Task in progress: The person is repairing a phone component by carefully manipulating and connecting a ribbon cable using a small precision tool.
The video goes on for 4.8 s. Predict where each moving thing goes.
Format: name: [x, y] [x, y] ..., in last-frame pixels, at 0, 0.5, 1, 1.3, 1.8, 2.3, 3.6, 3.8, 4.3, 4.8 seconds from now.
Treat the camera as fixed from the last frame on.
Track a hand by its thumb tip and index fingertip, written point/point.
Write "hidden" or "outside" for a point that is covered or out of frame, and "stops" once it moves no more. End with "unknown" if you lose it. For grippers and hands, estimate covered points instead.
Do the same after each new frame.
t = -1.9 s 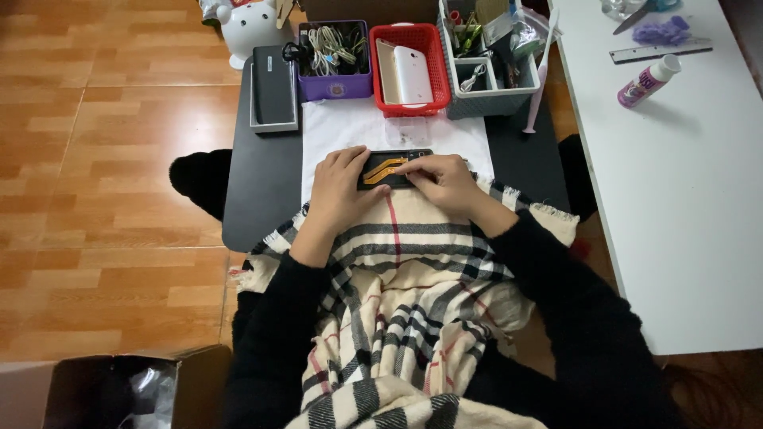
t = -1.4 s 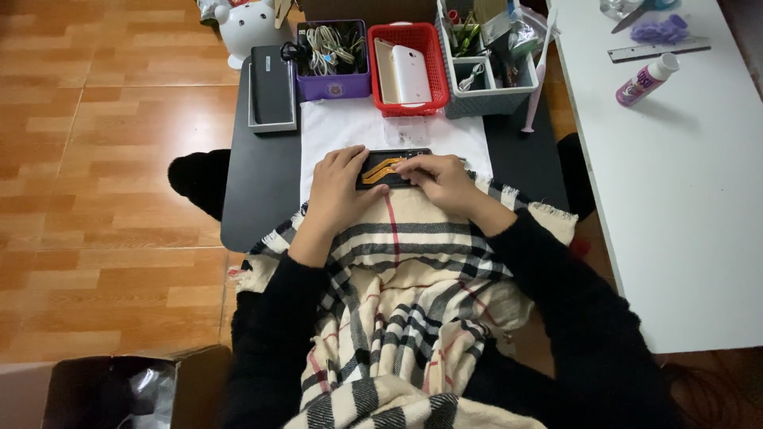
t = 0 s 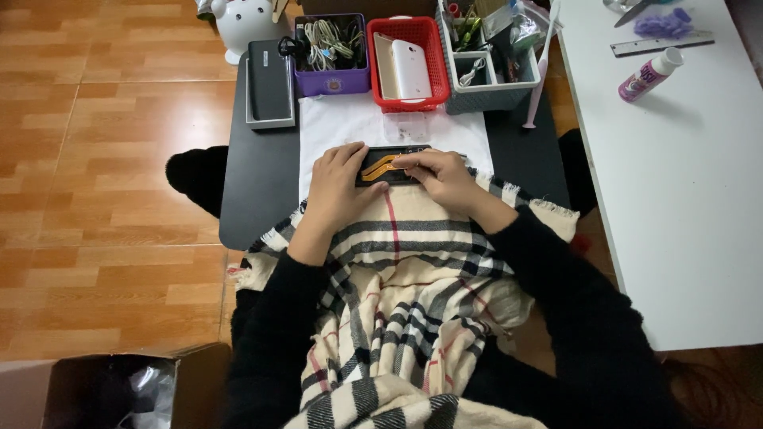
opened black phone with orange ribbon cables: [389, 166] [389, 166] [389, 166] [389, 166] [389, 166] [389, 166] [414, 125] [424, 131] [427, 147] [411, 163]
small thin precision tool: hidden [408, 169] [411, 169] [411, 167] [428, 149] [452, 137] hidden hidden hidden hidden
left hand: [385, 188]/[367, 149] [385, 187]/[367, 149] [394, 187]/[387, 162] [417, 188]/[407, 177] [405, 173]/[404, 170] [397, 135]/[398, 130] [421, 156]/[405, 109] [428, 149]/[423, 118] [421, 157]/[433, 141] [422, 177]/[427, 152]
right hand: [409, 170]/[392, 161] [412, 161]/[401, 151] [414, 158]/[408, 144] [415, 157]/[408, 145] [428, 143]/[427, 129] [455, 125]/[453, 105] [458, 123]/[463, 82] [453, 129]/[461, 88] [448, 134]/[449, 102] [439, 140]/[433, 118]

